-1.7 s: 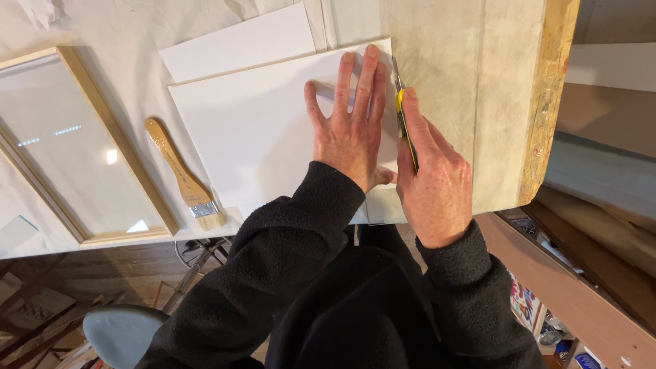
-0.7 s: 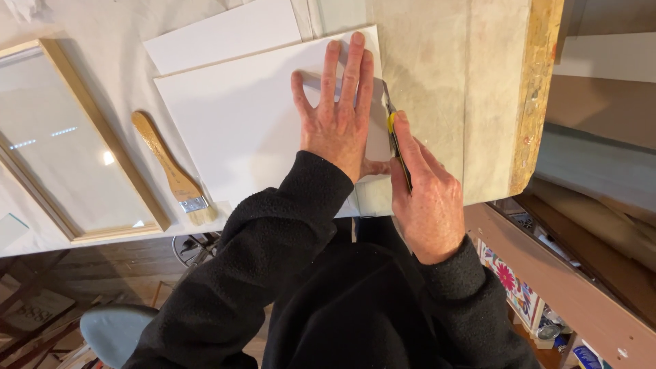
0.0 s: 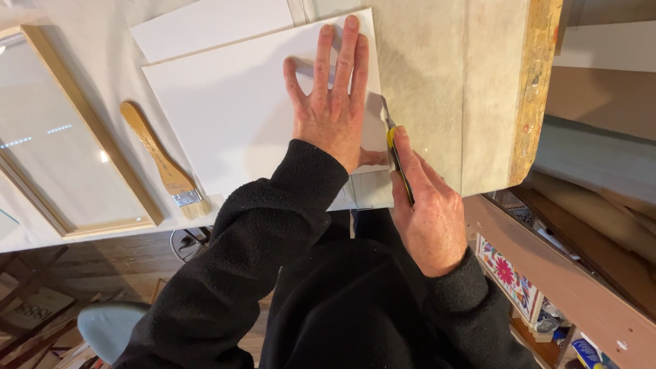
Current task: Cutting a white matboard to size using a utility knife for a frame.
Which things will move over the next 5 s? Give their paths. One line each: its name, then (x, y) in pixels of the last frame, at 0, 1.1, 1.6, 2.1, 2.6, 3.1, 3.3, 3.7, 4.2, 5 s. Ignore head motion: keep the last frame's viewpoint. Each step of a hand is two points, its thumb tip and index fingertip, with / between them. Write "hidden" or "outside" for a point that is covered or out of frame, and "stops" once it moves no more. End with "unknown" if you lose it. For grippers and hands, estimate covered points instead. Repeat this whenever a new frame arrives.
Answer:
yellow and black utility knife: (396, 159) (401, 199) (403, 216) (412, 140) (385, 76) (384, 80) (384, 84) (388, 110) (391, 150) (409, 44)
left hand: (388, 159)/(356, 38) (378, 157)/(352, 32) (379, 157)/(353, 31) (378, 158)/(355, 41) (387, 161)/(359, 40) (385, 161)/(360, 40) (382, 162)/(359, 41) (383, 160)/(357, 40) (382, 160)/(351, 35) (345, 139)/(348, 46)
right hand: (395, 177)/(400, 127) (396, 215)/(404, 173) (399, 229)/(406, 189) (408, 160)/(424, 108) (386, 99)/(394, 34) (387, 102)/(392, 37) (387, 106)/(393, 42) (390, 134)/(394, 71) (389, 163)/(395, 116) (379, 80)/(401, 59)

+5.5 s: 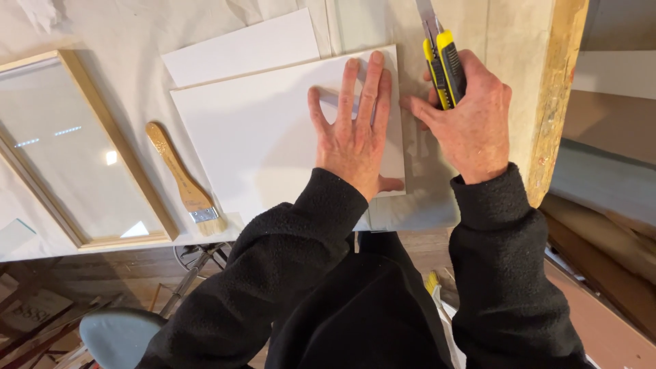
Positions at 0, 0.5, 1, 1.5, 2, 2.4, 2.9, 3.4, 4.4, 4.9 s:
yellow and black utility knife: (444, 66) (445, 65) (448, 65) (451, 78) (445, 74) (463, 59) (519, 38) (418, 105) (410, 122) (491, 144)
left hand: (382, 166)/(379, 73) (380, 160)/(385, 74) (406, 183)/(388, 76) (403, 179)/(389, 74) (402, 183)/(390, 74) (396, 176)/(405, 77) (402, 186)/(388, 75) (403, 185)/(391, 75) (397, 168)/(391, 71) (402, 183)/(388, 69)
right hand: (411, 99)/(432, 79) (418, 94)/(436, 77) (404, 106)/(437, 83) (416, 114)/(446, 88) (415, 105)/(442, 88) (433, 94)/(453, 71) (480, 76)/(504, 54) (416, 128)/(431, 65) (408, 151)/(418, 88) (474, 157)/(522, 107)

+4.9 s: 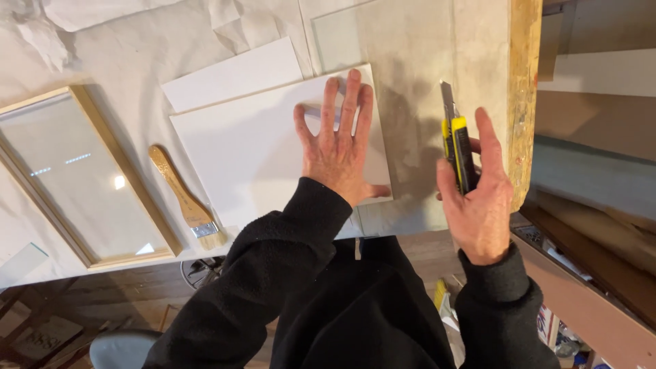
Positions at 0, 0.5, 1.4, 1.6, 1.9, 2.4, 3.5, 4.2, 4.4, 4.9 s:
yellow and black utility knife: (459, 150) (527, 225) (434, 252) (427, 267) (424, 266) (348, 177) (360, 324) (353, 253) (352, 263) (435, 282)
white matboard: (284, 160) (284, 160) (284, 160) (284, 160) (284, 160) (295, 170) (290, 136) (323, 140) (322, 153) (286, 179)
left hand: (387, 191)/(361, 88) (376, 184)/(357, 87) (386, 192)/(360, 132) (387, 192)/(354, 133) (386, 191)/(351, 135) (331, 251)/(325, 223) (220, 209)/(156, 185) (295, 118)/(268, 86) (306, 129)/(268, 97) (349, 218)/(311, 150)
right hand: (446, 162)/(482, 114) (503, 234)/(523, 212) (423, 260)/(440, 223) (418, 273)/(431, 238) (414, 273)/(426, 239) (350, 187)/(339, 151) (342, 325)/(341, 276) (330, 263)/(320, 232) (333, 268)/(321, 241) (408, 284)/(407, 259)

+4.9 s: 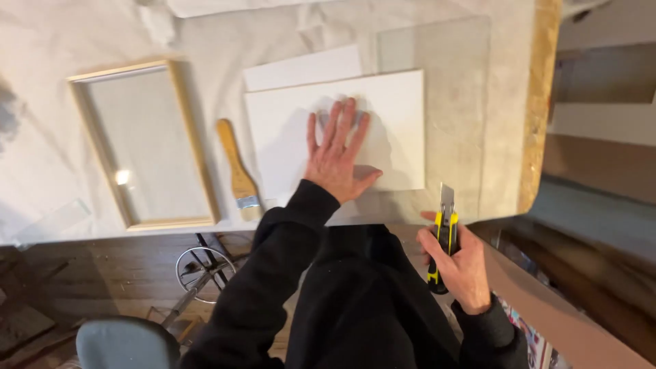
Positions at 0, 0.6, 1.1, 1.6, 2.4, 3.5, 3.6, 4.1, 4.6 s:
yellow and black utility knife: (444, 236) (466, 156) (438, 94) (437, 90) (440, 88) (436, 102) (437, 103) (435, 112) (435, 126)
white matboard: (338, 138) (345, 109) stops
left hand: (381, 179)/(368, 115) (418, 174)/(412, 79) (415, 173)/(419, 78) (422, 163)/(422, 77) (421, 162)/(423, 74) (420, 167)/(420, 73) (420, 167)/(420, 73) (421, 168)/(418, 72) (407, 148)/(417, 71)
right hand: (423, 234)/(423, 218) (457, 173)/(478, 133) (434, 117)/(451, 75) (433, 112)/(447, 70) (436, 116)/(450, 70) (435, 127)/(446, 81) (436, 128)/(446, 82) (435, 138)/(444, 91) (433, 150)/(443, 108)

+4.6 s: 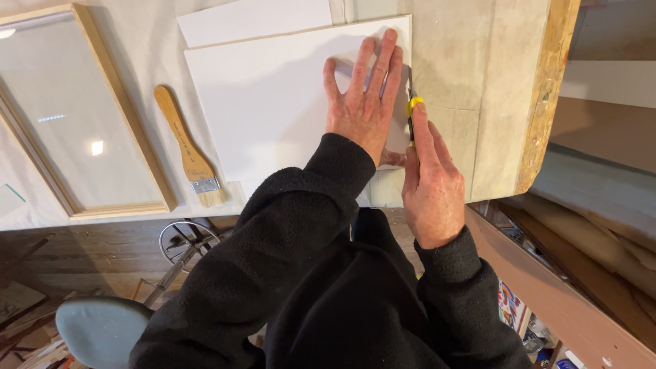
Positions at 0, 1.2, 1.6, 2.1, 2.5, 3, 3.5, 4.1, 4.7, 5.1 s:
yellow and black utility knife: (413, 125) (412, 188) (412, 204) (412, 214) (414, 217) (420, 77) (410, 77) (416, 123) (468, 102) (458, 96)
narrow white matboard strip: hidden hidden hidden hidden hidden hidden hidden hidden (434, 110) (446, 99)
left hand: (387, 143)/(392, 51) (397, 156)/(385, 43) (398, 157)/(385, 45) (397, 160)/(385, 45) (399, 158)/(383, 44) (400, 164)/(395, 49) (396, 157)/(397, 49) (398, 153)/(392, 48) (409, 161)/(390, 48) (407, 157)/(389, 50)
right hand: (413, 153)/(422, 103) (411, 210)/(421, 171) (412, 224)/(420, 188) (411, 239)/(418, 199) (415, 241)/(425, 205) (414, 100)/(432, 47) (407, 99)/(420, 47) (418, 149)/(428, 102) (432, 135)/(477, 80) (443, 108)/(466, 82)

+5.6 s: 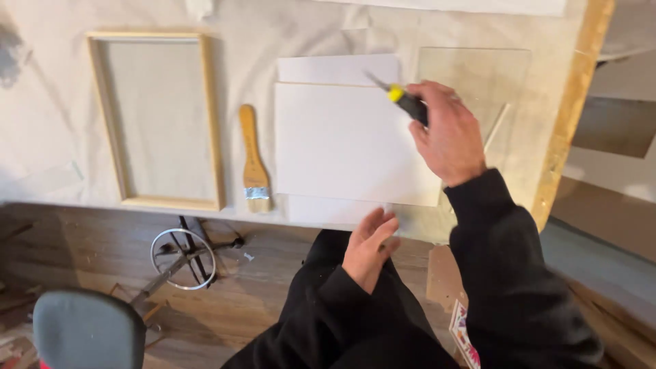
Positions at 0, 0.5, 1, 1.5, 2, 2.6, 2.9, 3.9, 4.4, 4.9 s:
yellow and black utility knife: (411, 106) (378, 130) (427, 208) (424, 207) (503, 206) (510, 222) (497, 177) (474, 102) stops
white matboard: (359, 144) (366, 156) (375, 152) (374, 154) (377, 149) (389, 142) stops
left hand: (397, 223)/(382, 201) (375, 228)/(360, 208) (337, 203)/(314, 174) (343, 202)/(316, 169) (396, 212)/(379, 140) (435, 194)/(448, 95) stops
right hand: (417, 121)/(420, 91) (389, 148)/(387, 120) (419, 212)/(437, 183) (417, 211)/(436, 181) (477, 213)/(487, 195) (490, 224)/(505, 208) (485, 190)/(519, 154) (467, 121)/(494, 79) (465, 123)/(490, 81) (467, 124)/(490, 84)

